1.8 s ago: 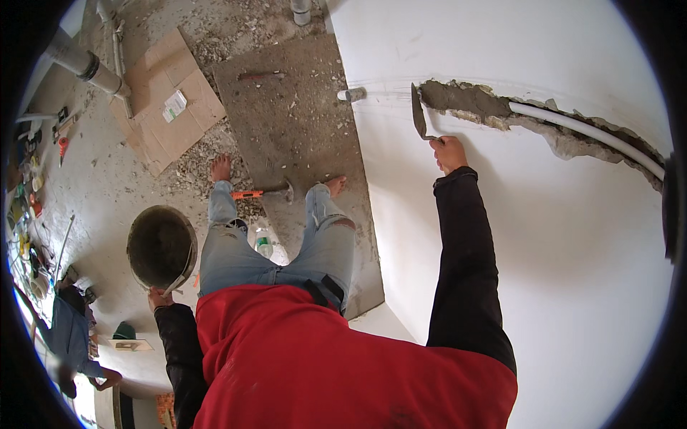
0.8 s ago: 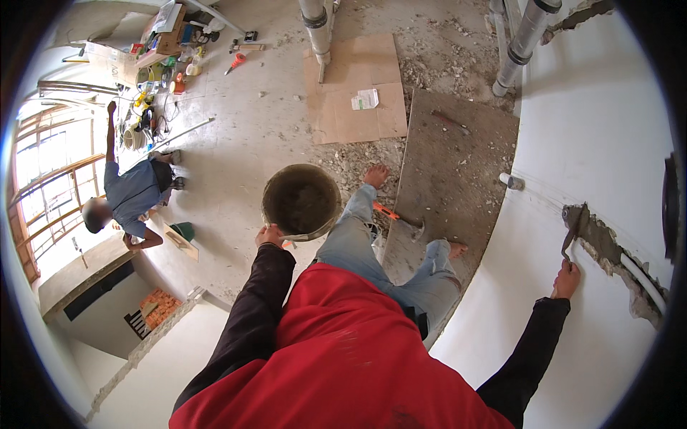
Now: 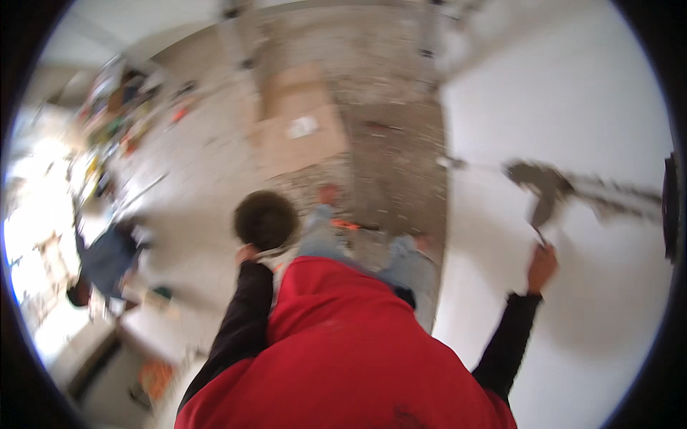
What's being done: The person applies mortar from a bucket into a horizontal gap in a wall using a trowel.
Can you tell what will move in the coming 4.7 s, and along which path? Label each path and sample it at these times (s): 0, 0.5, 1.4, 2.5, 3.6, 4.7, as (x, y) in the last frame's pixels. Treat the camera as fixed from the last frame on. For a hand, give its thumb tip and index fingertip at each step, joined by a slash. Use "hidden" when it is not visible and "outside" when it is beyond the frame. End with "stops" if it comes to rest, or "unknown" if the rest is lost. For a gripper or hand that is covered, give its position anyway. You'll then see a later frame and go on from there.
metal pointed trowel: (543, 210) (536, 223) (565, 212) (569, 190) (547, 202) (549, 193)
mortar bucket: (266, 221) (261, 211) (265, 218) (265, 217) (266, 207) (256, 216)
left hand: (254, 252)/(251, 252) (245, 231)/(246, 237) (251, 236)/(253, 244) (254, 231)/(257, 237) (255, 230)/(251, 232) (248, 242)/(243, 243)
right hand: (539, 246)/(541, 246) (533, 255)/(532, 257) (552, 242)/(551, 250) (564, 223)/(561, 232) (528, 233)/(528, 235) (528, 217)/(523, 223)

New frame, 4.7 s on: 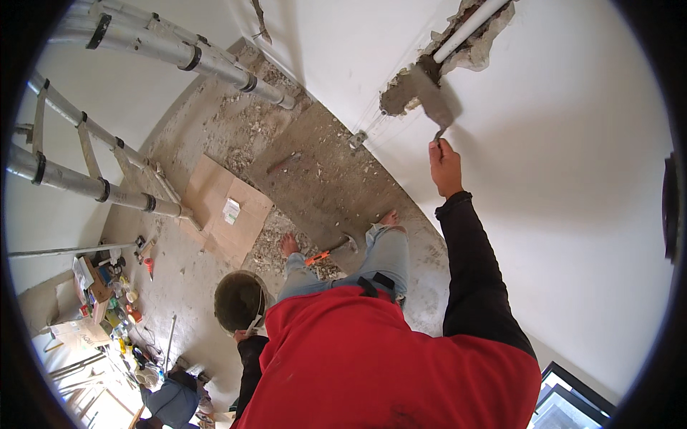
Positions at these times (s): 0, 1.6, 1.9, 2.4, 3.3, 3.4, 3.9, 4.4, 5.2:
metal pointed trowel: (434, 104) (411, 141) (407, 137) (404, 122) (398, 106) (396, 104) (400, 98) (403, 117) (414, 118)
mortar bucket: (240, 301) (255, 284) (256, 281) (261, 275) (266, 295) (266, 296) (266, 295) (260, 294) (261, 291)
left hand: (247, 324)/(245, 327) (242, 318)/(237, 314) (243, 313)/(243, 311) (251, 308)/(248, 304) (266, 327)/(261, 322) (267, 329)/(262, 323) (265, 325)/(261, 322) (259, 326)/(256, 324) (257, 324)/(255, 320)
right hand: (430, 144)/(433, 152) (410, 170)/(414, 176) (405, 166)/(411, 171) (413, 151)/(423, 153) (413, 120)/(429, 126) (409, 116)/(427, 122) (414, 116)/(426, 125) (414, 140)/(421, 150) (422, 146)/(431, 152)

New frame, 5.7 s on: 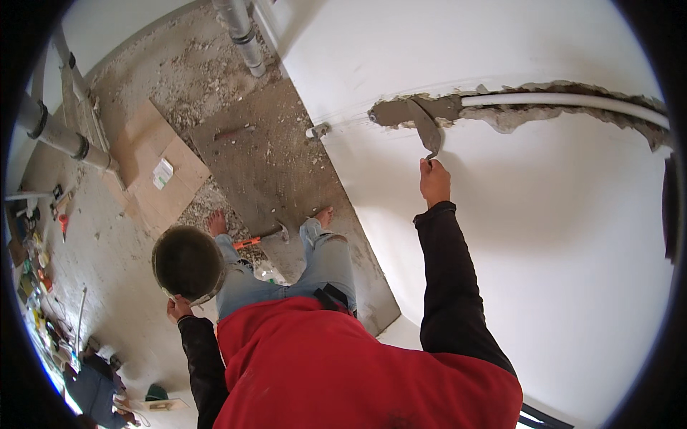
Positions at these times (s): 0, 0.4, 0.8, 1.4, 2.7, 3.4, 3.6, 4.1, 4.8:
metal pointed trowel: (426, 129) (462, 135) (458, 162) (272, 221) (267, 245) (321, 256) (270, 266) (279, 243) (506, 138)
mortar bucket: (188, 264) (185, 239) (198, 220) (256, 208) (276, 253) (271, 259) (278, 267) (263, 244) (151, 242)
left hand: (178, 298)/(178, 295) (168, 268)/(169, 266) (174, 241)/(169, 236) (187, 234)/(197, 213) (199, 280)/(210, 267) (215, 281)/(230, 268) (220, 283)/(235, 273) (190, 270)/(196, 249) (133, 271)/(133, 270)
right hand: (423, 160)/(427, 168) (458, 169)/(457, 176) (439, 214)/(444, 213) (311, 275)/(316, 263) (308, 290)/(318, 278) (350, 280)/(366, 279) (307, 285)/(321, 284) (318, 281)/(328, 274) (516, 173)/(515, 182)

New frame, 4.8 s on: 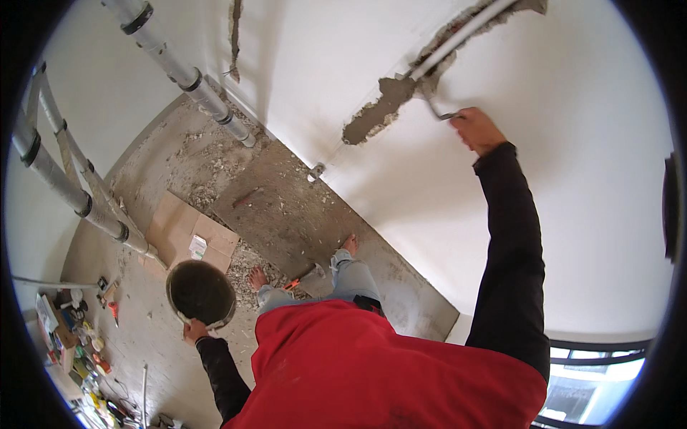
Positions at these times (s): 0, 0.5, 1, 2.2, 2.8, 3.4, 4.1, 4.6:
metal pointed trowel: (430, 103) (384, 114) (427, 88) (415, 127) (439, 133) (433, 116) (301, 231) (338, 211)
mortar bucket: (201, 294) (214, 346) (229, 338) (224, 325) (214, 309) (217, 266) (283, 221) (299, 231)
left hand: (188, 319)/(188, 319) (225, 368)/(221, 367) (240, 358)/(237, 358) (233, 349)/(232, 350) (219, 333)/(218, 335) (202, 289)/(199, 283) (236, 242)/(241, 234) (260, 249)/(271, 236)
right hand: (454, 124)/(457, 132) (404, 136)/(410, 141) (438, 125)/(448, 124) (433, 152)/(439, 156) (458, 173)/(464, 172) (448, 159)/(449, 165) (340, 260)/(340, 252) (362, 236)/(376, 238)

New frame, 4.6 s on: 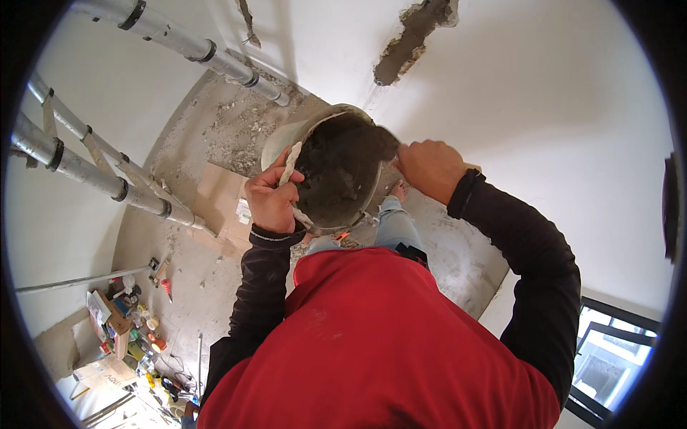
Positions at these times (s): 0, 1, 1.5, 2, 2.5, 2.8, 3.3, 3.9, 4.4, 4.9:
metal pointed trowel: (370, 145) (329, 183) (336, 191) (327, 186) (440, 77) outside (473, 39) (476, 76) (439, 44) (295, 182)
mortar bucket: (328, 167) (309, 179) (313, 174) (297, 176) (257, 220) (247, 277) (262, 295) (254, 259) (260, 234) (286, 175)
left hand: (290, 192)/(300, 177) (280, 208)/(289, 191) (279, 202)/(289, 184) (250, 210)/(255, 193) (240, 252)/(229, 241) (237, 298)/(232, 301) (266, 309)/(264, 313) (260, 282)/(261, 288) (243, 254)/(244, 252) (258, 214)/(262, 205)
right hand: (398, 169)/(414, 171) (369, 205)/(376, 203) (376, 197)/(389, 194) (370, 208)/(376, 199) (489, 103)/(486, 99) (532, 33)/(535, 36) (497, 66)/(503, 75) (510, 115)/(514, 110) (472, 87)/(474, 87) (328, 187)/(343, 187)

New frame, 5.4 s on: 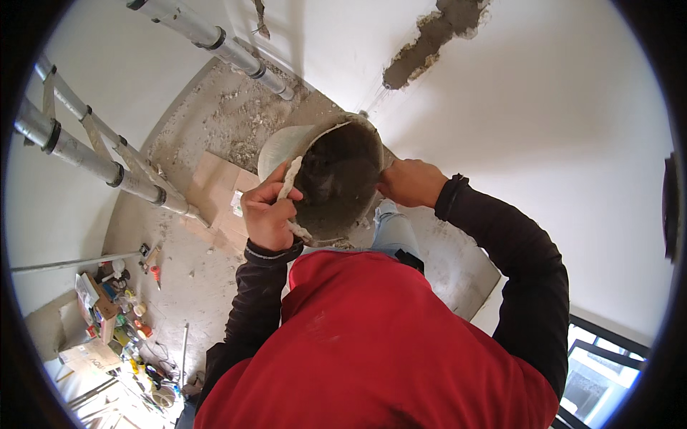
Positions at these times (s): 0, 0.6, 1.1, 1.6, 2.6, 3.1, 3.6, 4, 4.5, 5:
metal pointed trowel: (352, 179) (303, 188) (309, 206) (354, 164) (358, 167) outside (492, 32) (528, 20) (472, 61) (438, 40)
mortar bucket: (327, 177) (302, 175) (297, 179) (298, 182) (285, 184) (242, 244) (253, 281) (259, 270) (257, 266) (268, 276)
left hand: (287, 209)/(298, 196) (247, 227)/(256, 209) (259, 216)/(270, 201) (257, 225)/(267, 208) (235, 219)/(236, 205) (230, 269)/(220, 266) (254, 303)/(249, 302) (263, 299)/(259, 296) (264, 298)/(262, 294) (272, 304)/(269, 300)
right hand: (381, 189)/(393, 187) (345, 214)/(352, 210) (353, 213)/(365, 210) (390, 177)/(413, 179) (413, 190)/(425, 182) (556, 39)/(558, 50) (525, 65)/(531, 73) (553, 67)/(559, 74) (505, 85)/(509, 91) (470, 63)/(479, 66)

